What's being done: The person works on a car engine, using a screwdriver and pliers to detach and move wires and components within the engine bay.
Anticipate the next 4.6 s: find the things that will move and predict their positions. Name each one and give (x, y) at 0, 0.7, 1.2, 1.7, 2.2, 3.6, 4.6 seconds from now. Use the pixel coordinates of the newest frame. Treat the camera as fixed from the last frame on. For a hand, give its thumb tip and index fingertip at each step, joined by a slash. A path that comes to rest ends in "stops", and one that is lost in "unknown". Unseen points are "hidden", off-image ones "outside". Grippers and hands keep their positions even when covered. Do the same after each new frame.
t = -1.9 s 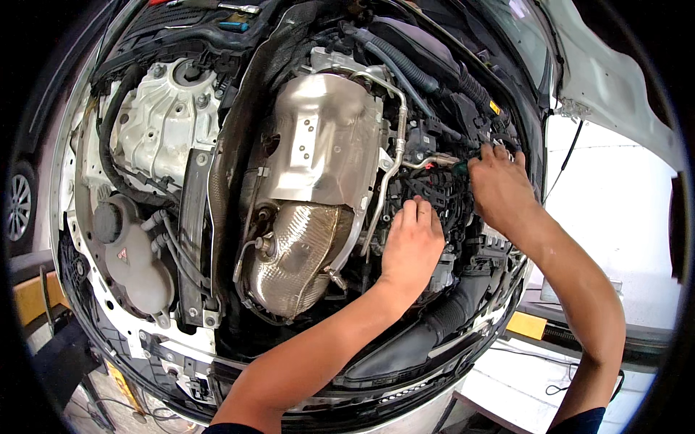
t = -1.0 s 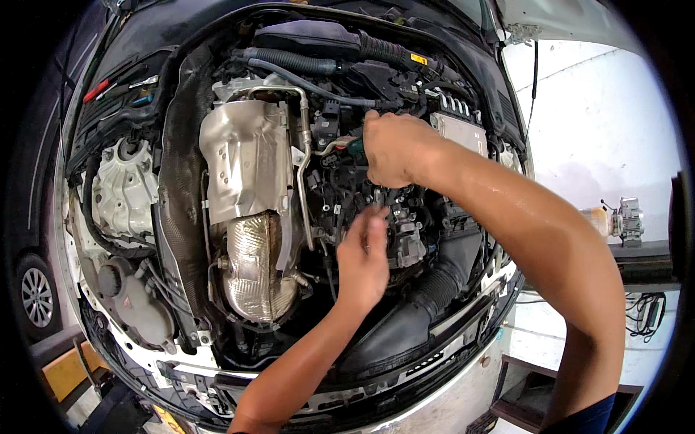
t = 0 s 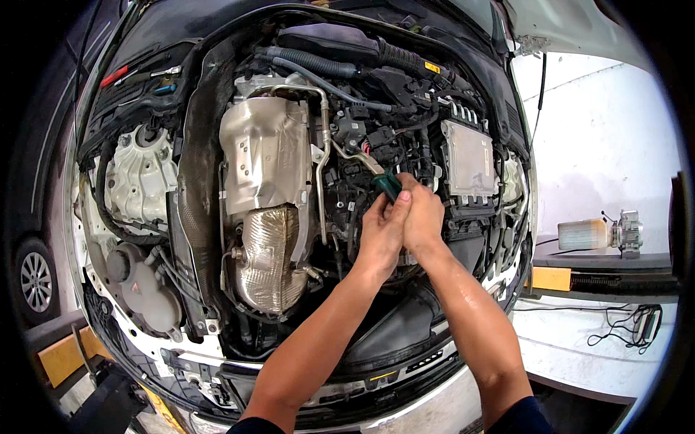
green-handled hose clamp pliers: (382, 178) (368, 179) (374, 169) (349, 181) (357, 222) (131, 416) (206, 115)
left hand: (404, 193)/(408, 190) (401, 200)/(387, 205) (399, 184)/(396, 191) (352, 193)/(354, 200) (345, 233)/(342, 246) (113, 413)/(108, 393) (238, 44)/(266, 45)
right hand: (399, 194)/(402, 179) (382, 193)/(373, 192) (376, 204)/(391, 178) (332, 210)/(355, 192) (340, 255)/(352, 232) (123, 421)/(128, 408) (174, 128)/(196, 115)

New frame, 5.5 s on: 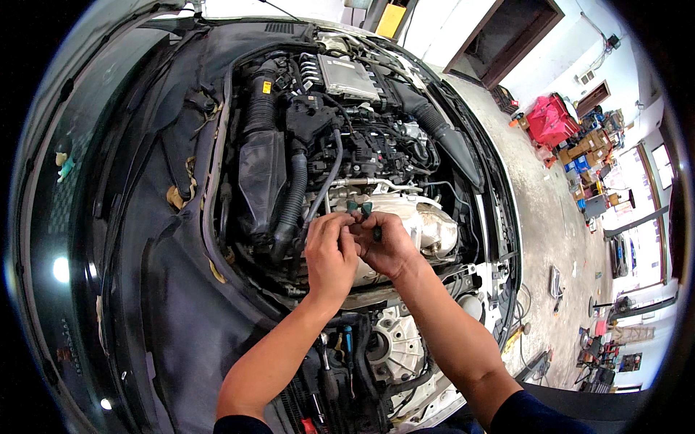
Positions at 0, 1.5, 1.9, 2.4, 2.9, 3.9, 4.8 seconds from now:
green-handled hose clamp pliers: (359, 208) (362, 199) (367, 197) (371, 201) (372, 203) (370, 202) (386, 228)
left hand: (343, 230)/(347, 222) (353, 228)/(352, 214) (366, 229)/(358, 216) (379, 234)/(367, 220) (381, 239)/(367, 215) (368, 238)/(363, 217) (384, 266)/(403, 237)
right hand: (366, 221)/(354, 215) (366, 207)/(357, 209) (376, 202)/(373, 206) (385, 204)/(375, 212) (385, 208)/(370, 208) (378, 215)/(359, 218) (409, 247)/(398, 247)

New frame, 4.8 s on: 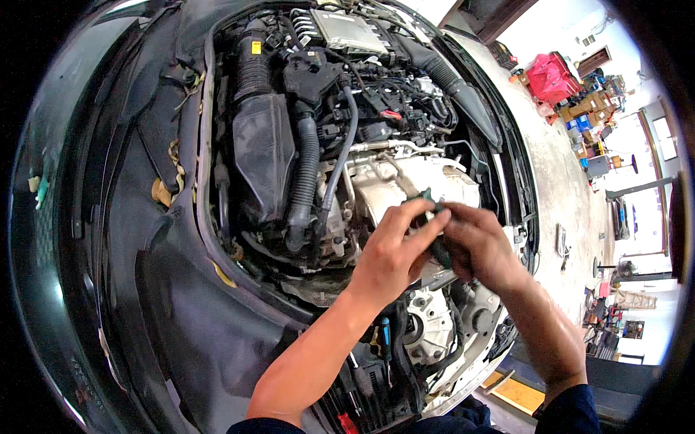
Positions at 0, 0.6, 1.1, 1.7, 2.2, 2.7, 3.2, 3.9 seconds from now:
green-handled hose clamp pliers: (421, 202) (421, 238) (419, 238) (420, 241) (420, 239) (419, 236) stops
left hand: (421, 245)/(445, 213) (434, 265)/(423, 237) (434, 267)/(427, 239) (434, 275)/(427, 243) (431, 271)/(424, 242) (432, 265)/(424, 235) stops
right hand: (450, 223)/(435, 222) (376, 139)/(373, 124) (390, 129)/(389, 115) (378, 120)/(372, 117) (380, 128)/(377, 125) (394, 131)/(401, 117) (382, 140)/(378, 125) (407, 132)/(408, 121)

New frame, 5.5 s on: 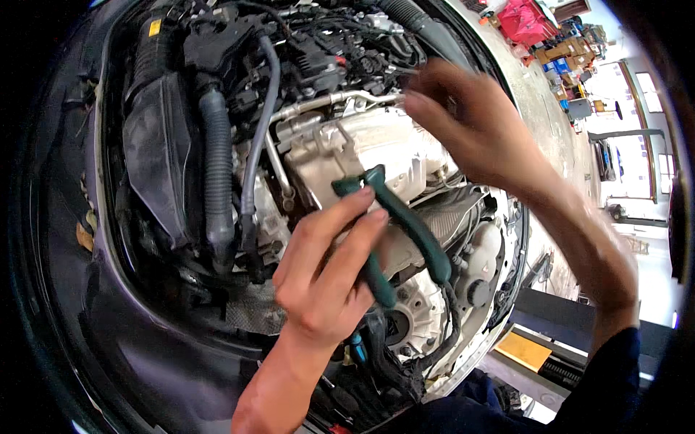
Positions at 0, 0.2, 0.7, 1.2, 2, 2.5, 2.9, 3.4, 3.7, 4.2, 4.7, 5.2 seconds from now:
green-handled hose clamp pliers: (362, 182) (361, 176) (344, 148) (335, 139) (340, 130) (350, 130) (349, 128) (352, 136) (356, 142) (344, 133) (311, 129) (326, 215)
left hand: (373, 234)/(375, 209) (359, 228)/(372, 192) (344, 188)/(336, 148) (327, 171)/(318, 143) (355, 177)/(330, 142) (396, 197)/(341, 147) (366, 178)/(356, 162) (380, 199)/(361, 168) (387, 206)/(367, 166) (345, 183)/(302, 158) (310, 176)/(295, 162) (251, 335)/(232, 307)
right hand: (393, 107)/(409, 104) (420, 203)/(388, 226) (362, 168)/(355, 187) (349, 151)/(344, 162) (365, 144)/(359, 157) (386, 125)/(368, 151) (377, 122)/(340, 134) (391, 144)/(357, 158) (399, 151)/(367, 167) (370, 150)/(327, 150) (319, 131)/(308, 147) (349, 238)/(331, 256)

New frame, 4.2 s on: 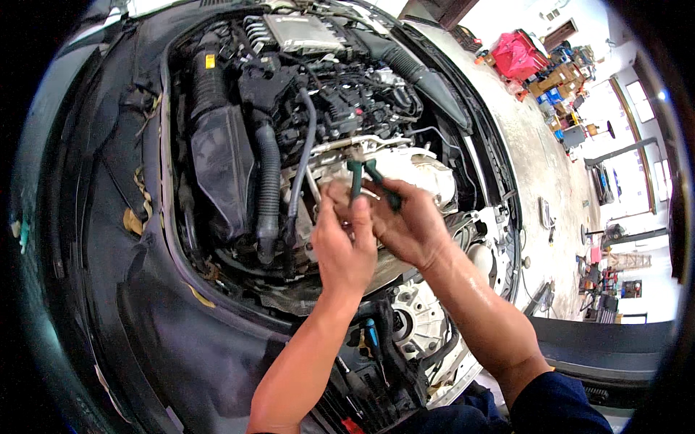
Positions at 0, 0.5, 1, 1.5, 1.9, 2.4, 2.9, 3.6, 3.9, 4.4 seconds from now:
green-handled hose clamp pliers: (362, 166) (335, 163) (346, 222) (400, 380) stops
red-handled screwdriver-style pry tool: (348, 421) (348, 421) (348, 421) (348, 421) (396, 414) (451, 235) (415, 191) (411, 206) (417, 205) (416, 219)
left hand: (364, 198)/(332, 182) (339, 193)/(328, 184) (294, 298)/(278, 281) (331, 397)/(313, 395) (377, 407)/(375, 393) (200, 282)/(187, 265) (167, 295)/(162, 281) (164, 294)/(161, 280) (163, 295)/(162, 281) (172, 291)/(169, 278)
right hand: (380, 178)/(350, 177) (342, 165)/(334, 176) (366, 237)/(353, 251) (415, 395)/(420, 383) (420, 419)/(409, 405) (450, 235)/(435, 231) (433, 179)/(437, 197) (430, 196)/(435, 206) (432, 198)/(443, 212) (423, 225)/(416, 227)

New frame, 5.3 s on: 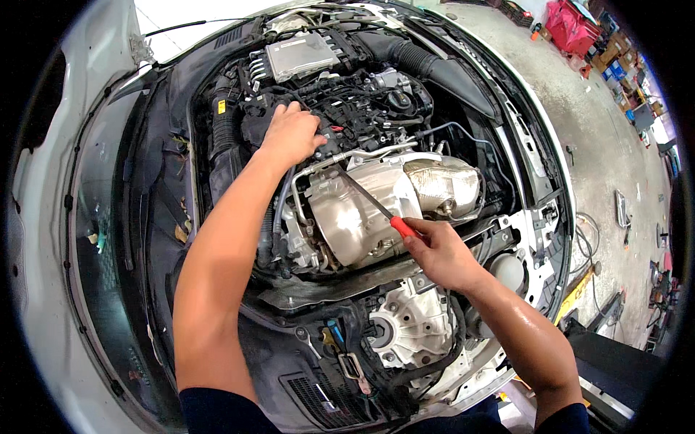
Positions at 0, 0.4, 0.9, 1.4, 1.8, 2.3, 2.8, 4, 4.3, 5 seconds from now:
red-handled screwdriver-style pry tool: (396, 222) (391, 231) (390, 232) (384, 227) (414, 239) (408, 203) (387, 158) (502, 372) (487, 385) (500, 293)
left hand: (321, 143)/(313, 130) (324, 147)/(315, 128) (324, 147)/(317, 132) (320, 144)/(313, 132) (313, 142)/(309, 126) (311, 140)/(308, 123) (314, 138)/(310, 121) (425, 373)/(415, 358) (496, 388)/(493, 380) (513, 294)/(504, 295)
right hand: (406, 241)/(404, 228) (401, 253)/(408, 243) (399, 254)/(404, 243) (394, 249)/(400, 240) (425, 261)/(432, 252) (424, 217)/(428, 218) (389, 165)/(412, 163) (505, 394)/(505, 373) (503, 410)/(508, 384) (622, 285)/(620, 277)

